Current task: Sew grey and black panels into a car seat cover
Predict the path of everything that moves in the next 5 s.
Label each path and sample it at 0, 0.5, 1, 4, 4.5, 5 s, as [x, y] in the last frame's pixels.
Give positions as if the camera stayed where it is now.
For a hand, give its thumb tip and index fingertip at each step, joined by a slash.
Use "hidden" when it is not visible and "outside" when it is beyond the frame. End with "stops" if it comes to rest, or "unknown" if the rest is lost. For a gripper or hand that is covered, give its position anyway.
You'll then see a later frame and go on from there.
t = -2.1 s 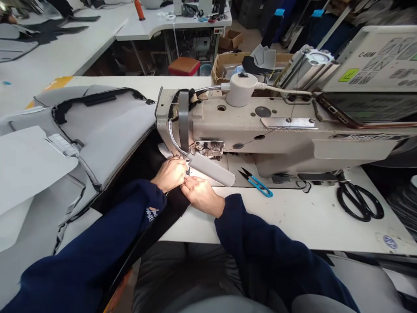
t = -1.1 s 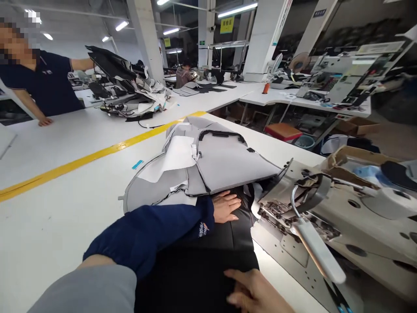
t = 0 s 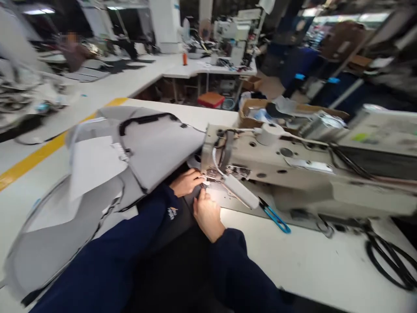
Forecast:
grey and black car seat cover: [130, 187] [142, 176] [142, 177] [95, 208] [118, 213] [120, 203]
right hand: [198, 199]/[203, 191] [201, 199]/[206, 187] [206, 201]/[205, 191] [204, 210]/[203, 200] [203, 206]/[203, 195] [204, 206]/[204, 205]

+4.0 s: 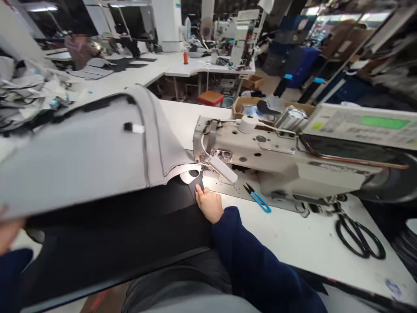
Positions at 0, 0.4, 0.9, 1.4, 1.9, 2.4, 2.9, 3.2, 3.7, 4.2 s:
grey and black car seat cover: [104, 187] [123, 191] [125, 182] [128, 167] [128, 166] [129, 164] [126, 162] [127, 161] [132, 164] [130, 166]
right hand: [197, 192]/[196, 186] [195, 188]/[196, 180] [196, 188]/[197, 188] [181, 189]/[179, 186] [195, 187]/[197, 181] [196, 183]/[200, 176] [197, 184]/[198, 177] [201, 185]/[200, 178] stops

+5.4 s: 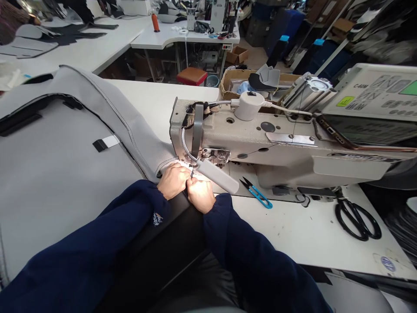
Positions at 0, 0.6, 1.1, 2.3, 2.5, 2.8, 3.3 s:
grey and black car seat cover: [85, 191] [86, 193] [85, 196] [99, 187] [99, 176] [98, 177] [92, 174]
right hand: [192, 187]/[190, 185] [190, 184]/[188, 183] [190, 185]/[189, 183] [210, 173]/[212, 165] [202, 181]/[202, 171] [178, 210]/[177, 193] [171, 225]/[168, 205]

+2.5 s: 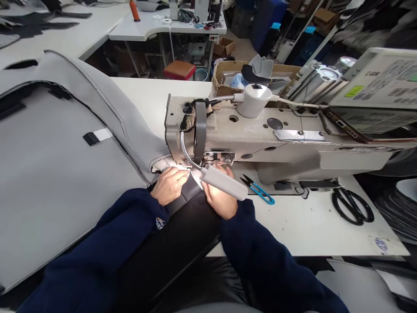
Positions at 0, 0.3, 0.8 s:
grey and black car seat cover: [85, 191] [83, 192] [75, 189]
right hand: [203, 183]/[202, 172] [179, 218]/[176, 199] [174, 235]/[169, 212]

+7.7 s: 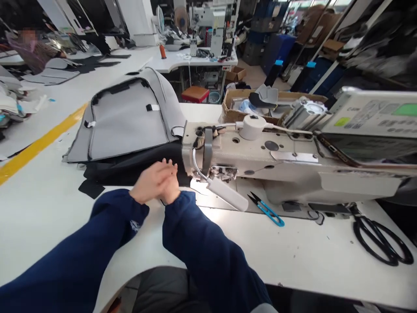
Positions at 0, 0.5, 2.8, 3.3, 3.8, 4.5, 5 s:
grey and black car seat cover: [130, 135] [146, 141] outside stops
left hand: [172, 175]/[177, 171] [133, 154]/[135, 144] outside outside outside outside outside
right hand: [147, 182]/[155, 167] [141, 192]/[148, 175] unknown

